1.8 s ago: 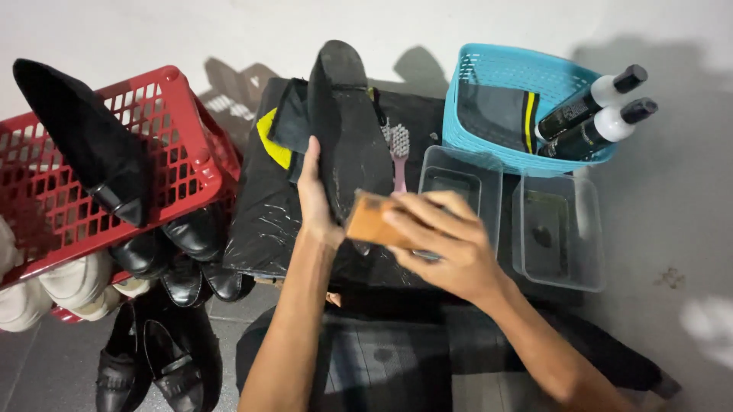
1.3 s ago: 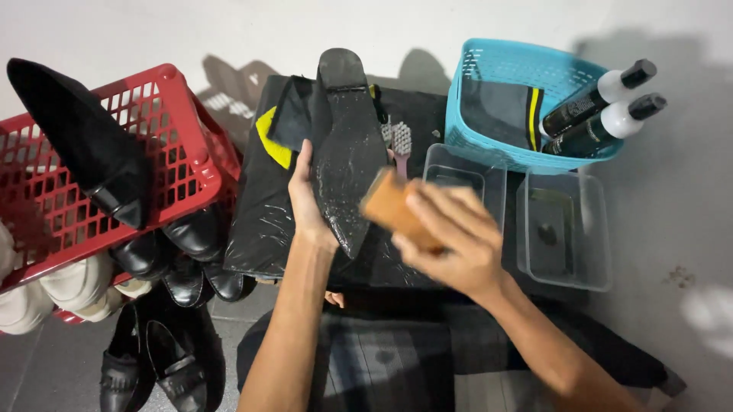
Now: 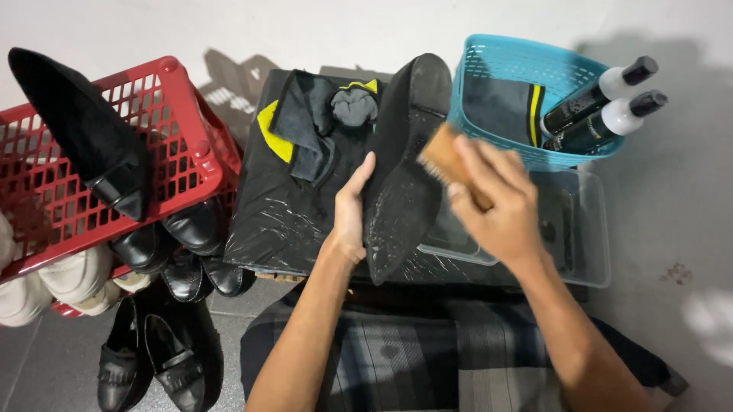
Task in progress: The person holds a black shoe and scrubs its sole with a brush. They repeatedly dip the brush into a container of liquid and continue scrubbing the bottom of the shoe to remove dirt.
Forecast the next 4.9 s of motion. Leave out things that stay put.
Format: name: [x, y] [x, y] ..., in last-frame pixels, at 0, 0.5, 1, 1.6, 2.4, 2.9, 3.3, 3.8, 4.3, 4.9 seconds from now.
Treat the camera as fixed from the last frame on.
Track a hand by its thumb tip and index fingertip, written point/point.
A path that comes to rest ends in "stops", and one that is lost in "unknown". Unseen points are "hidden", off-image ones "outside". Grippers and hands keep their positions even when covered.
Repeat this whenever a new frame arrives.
black pointed flat shoe: [405, 166] [392, 165] [399, 169] [412, 172] [390, 162] [408, 175] [407, 172] [417, 179] [421, 184] [417, 162]
wooden scrub brush: [456, 166] [453, 154] [450, 160] [465, 162] [420, 204] [434, 199] [422, 211] [462, 173] [465, 175] [417, 259]
left hand: [374, 154]/[406, 166] [362, 151]/[395, 158] [361, 153]/[389, 162] [369, 154]/[397, 171] [345, 152]/[374, 165] [368, 161]/[397, 167] [366, 172]/[370, 173] [398, 175]/[417, 181] [399, 182]/[421, 190] [388, 162]/[403, 160]
right hand: [456, 180]/[460, 144] [445, 169]/[454, 132] [439, 172]/[449, 135] [452, 174]/[468, 140] [412, 221]/[418, 173] [416, 206]/[426, 165] [406, 226]/[411, 183] [444, 180]/[455, 149] [446, 186]/[457, 154] [400, 266]/[398, 248]

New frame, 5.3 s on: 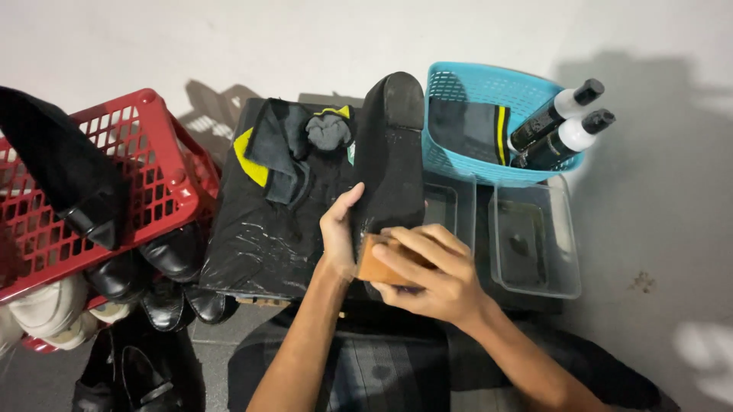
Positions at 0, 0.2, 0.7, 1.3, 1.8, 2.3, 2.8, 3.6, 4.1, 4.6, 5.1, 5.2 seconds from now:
black pointed flat shoe: [388, 181] [382, 177] [381, 187] [382, 181] [355, 169] [353, 169] [368, 183] [366, 195] [367, 199] [380, 203] [377, 209] [373, 204]
wooden scrub brush: [394, 262] [409, 216] [422, 195] [395, 213] [355, 280] [355, 273] [369, 255] [399, 210] [405, 203] [430, 178] [410, 193] [409, 195]
left hand: [363, 179]/[386, 182] [358, 178]/[385, 183] [361, 190]/[383, 193] [356, 186]/[377, 192] [324, 171]/[349, 174] [319, 169]/[344, 171] [335, 171]/[361, 178] [326, 187]/[361, 187] [329, 189]/[360, 189] [345, 193]/[375, 193] [342, 197]/[372, 201] [337, 192]/[372, 197]
right hand: [378, 270]/[376, 245] [390, 230]/[393, 199] [405, 202]/[413, 178] [379, 224]/[380, 213] [340, 295]/[337, 269] [338, 286]/[335, 267] [348, 270]/[350, 238] [380, 217]/[388, 183] [388, 208]/[396, 179] [424, 183]/[425, 155] [398, 203]/[399, 168] [402, 205]/[401, 171]

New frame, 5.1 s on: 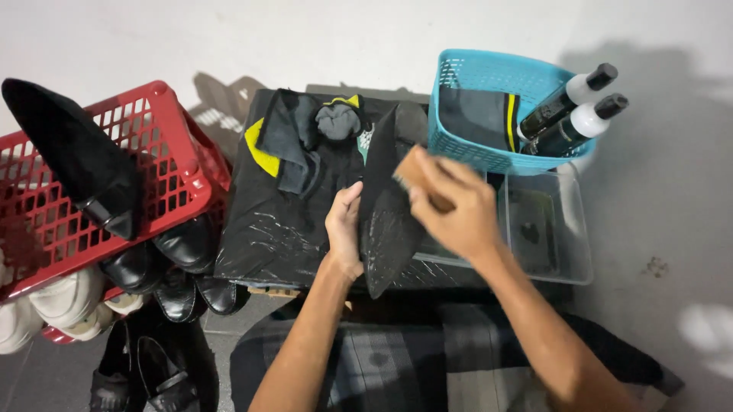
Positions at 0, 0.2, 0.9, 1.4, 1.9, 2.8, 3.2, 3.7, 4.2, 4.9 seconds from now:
black pointed flat shoe: [392, 197] [389, 192] [381, 180] [376, 171] [382, 177] [368, 156] [376, 157] [424, 178] [442, 207] [436, 213]
wooden scrub brush: [426, 180] [425, 181] [388, 227] [378, 272] [411, 204] [409, 230] [426, 203] [498, 119] [475, 129] [481, 126]
left hand: [357, 186]/[386, 190] [353, 180]/[387, 185] [339, 164]/[379, 176] [320, 165]/[347, 172] [345, 169]/[376, 174] [355, 139]/[370, 148] [355, 148]/[359, 132] [407, 153]/[397, 149] [440, 193]/[413, 169] [431, 204]/[421, 172]
right hand: [414, 190]/[416, 155] [418, 192]/[418, 158] [379, 242]/[379, 211] [364, 285]/[355, 263] [393, 216]/[397, 183] [392, 243]/[391, 217] [413, 211]/[415, 175] [486, 126]/[510, 88] [464, 147]/[473, 110] [471, 137]/[479, 113]

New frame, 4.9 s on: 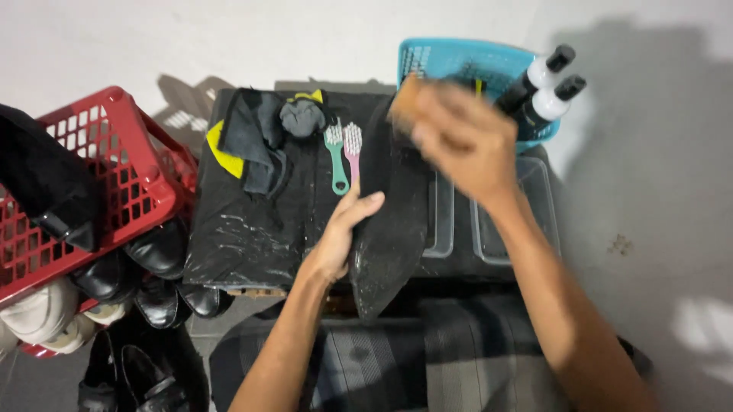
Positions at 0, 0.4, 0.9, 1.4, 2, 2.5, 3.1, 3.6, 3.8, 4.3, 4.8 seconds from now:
black pointed flat shoe: [391, 204] [383, 199] [358, 183] [358, 186] [359, 189] [355, 182] [348, 162] [340, 161] [343, 170] [342, 174] [348, 179]
wooden scrub brush: [424, 112] [432, 94] [387, 166] [393, 148] [382, 165] [391, 163] [382, 158] [354, 196] [370, 170] [368, 174] [363, 180]
left hand: [381, 195]/[375, 162] [375, 199]/[369, 158] [349, 180]/[337, 152] [346, 190]/[348, 153] [345, 186]/[347, 164] [326, 130]/[321, 132] [330, 147]/[328, 125] [322, 153]/[318, 133] [327, 150]/[319, 130] [323, 157]/[320, 139] [331, 168]/[330, 148]
right hand: [417, 124]/[419, 100] [424, 101]/[429, 67] [377, 182]/[377, 150] [386, 159]/[389, 123] [375, 178]/[370, 143] [382, 179]/[380, 144] [376, 176]/[377, 133] [348, 215]/[340, 178] [365, 180]/[364, 145] [359, 189]/[357, 160] [355, 196]/[348, 169]

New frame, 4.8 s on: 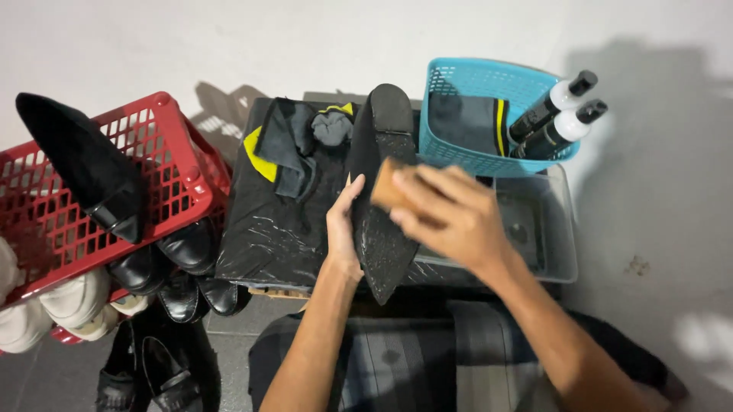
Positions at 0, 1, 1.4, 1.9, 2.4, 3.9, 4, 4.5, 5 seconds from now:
black pointed flat shoe: [384, 192] [392, 191] [402, 187] [413, 204] [386, 188] [307, 182] [313, 180] [326, 177] [333, 178]
wooden scrub brush: [405, 195] [403, 212] [430, 211] [458, 183] [419, 238] [338, 244] [315, 289] [324, 301] [341, 300]
left hand: [370, 181]/[366, 162] [353, 170]/[374, 170] [374, 163]/[402, 168] [376, 182]/[399, 187] [355, 204]/[369, 201] [267, 199]/[279, 195] [271, 195]/[282, 195] [288, 197]/[298, 194] [301, 191]/[316, 194]
right hand: [396, 209]/[393, 184] [391, 228]/[388, 201] [416, 226]/[418, 202] [445, 198]/[450, 170] [405, 258]/[409, 207] [328, 262]/[325, 219] [310, 302]/[299, 263] [317, 310]/[310, 280] [333, 313]/[326, 280]

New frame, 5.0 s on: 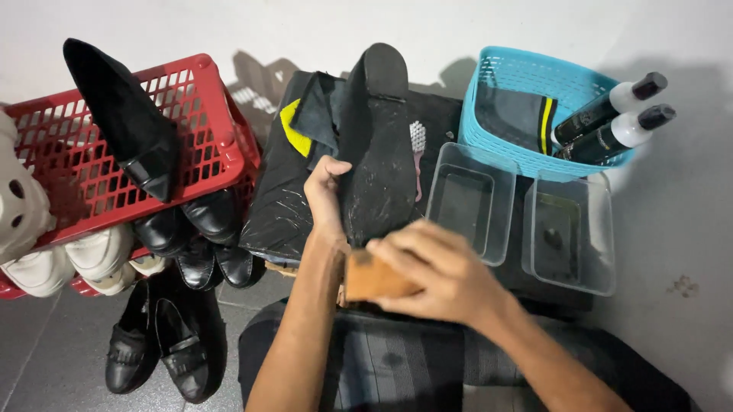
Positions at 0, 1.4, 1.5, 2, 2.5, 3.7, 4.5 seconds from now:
black pointed flat shoe: [376, 154] [386, 169] [388, 168] [388, 160] [432, 167] [449, 207] [433, 207]
wooden scrub brush: [383, 276] [382, 275] [392, 265] [403, 232] [462, 189] [527, 107] [492, 123]
left hand: [342, 164]/[355, 169] [369, 156]/[381, 173] [371, 162]/[374, 178] [366, 155]/[369, 144] [414, 136]/[404, 134] [445, 196]/[446, 171] [422, 199]/[421, 168]
right hand: [370, 289]/[371, 252] [362, 288]/[372, 246] [376, 282]/[382, 239] [383, 245]/[389, 203] [440, 202]/[464, 157] [517, 112]/[544, 78] [475, 134]/[491, 97]

